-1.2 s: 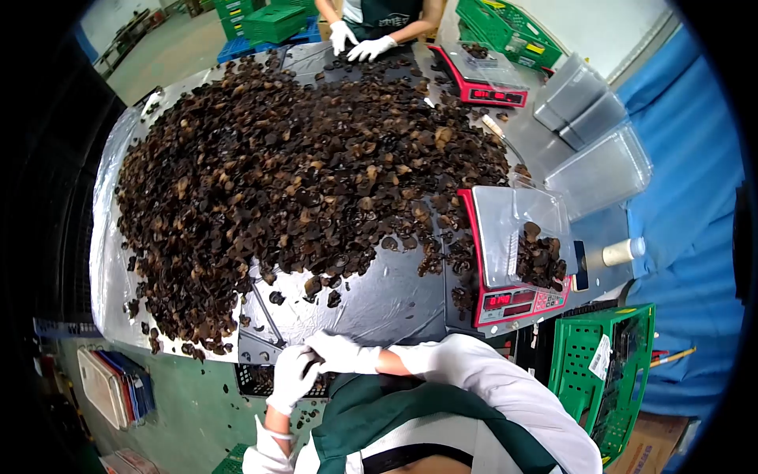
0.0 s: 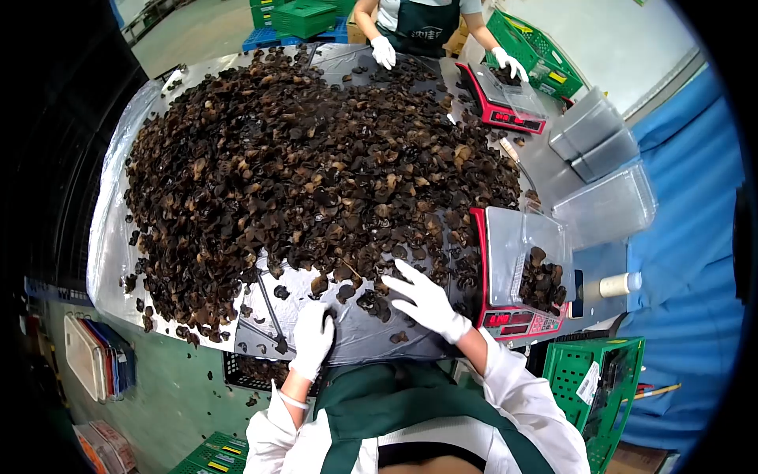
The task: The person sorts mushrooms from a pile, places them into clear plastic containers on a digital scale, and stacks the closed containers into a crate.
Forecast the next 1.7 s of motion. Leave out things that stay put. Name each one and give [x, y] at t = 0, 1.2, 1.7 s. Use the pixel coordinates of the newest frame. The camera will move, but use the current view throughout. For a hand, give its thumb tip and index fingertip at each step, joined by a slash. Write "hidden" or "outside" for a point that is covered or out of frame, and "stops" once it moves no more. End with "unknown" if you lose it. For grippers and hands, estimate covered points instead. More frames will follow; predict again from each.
dark mushroom piece: [328, 315] [243, 352] [360, 333]
left hand: [334, 320]/[330, 310] [241, 356]/[236, 347] [363, 335]/[365, 323]
right hand: [396, 303]/[388, 278] [396, 313]/[387, 306] [378, 345]/[370, 332]

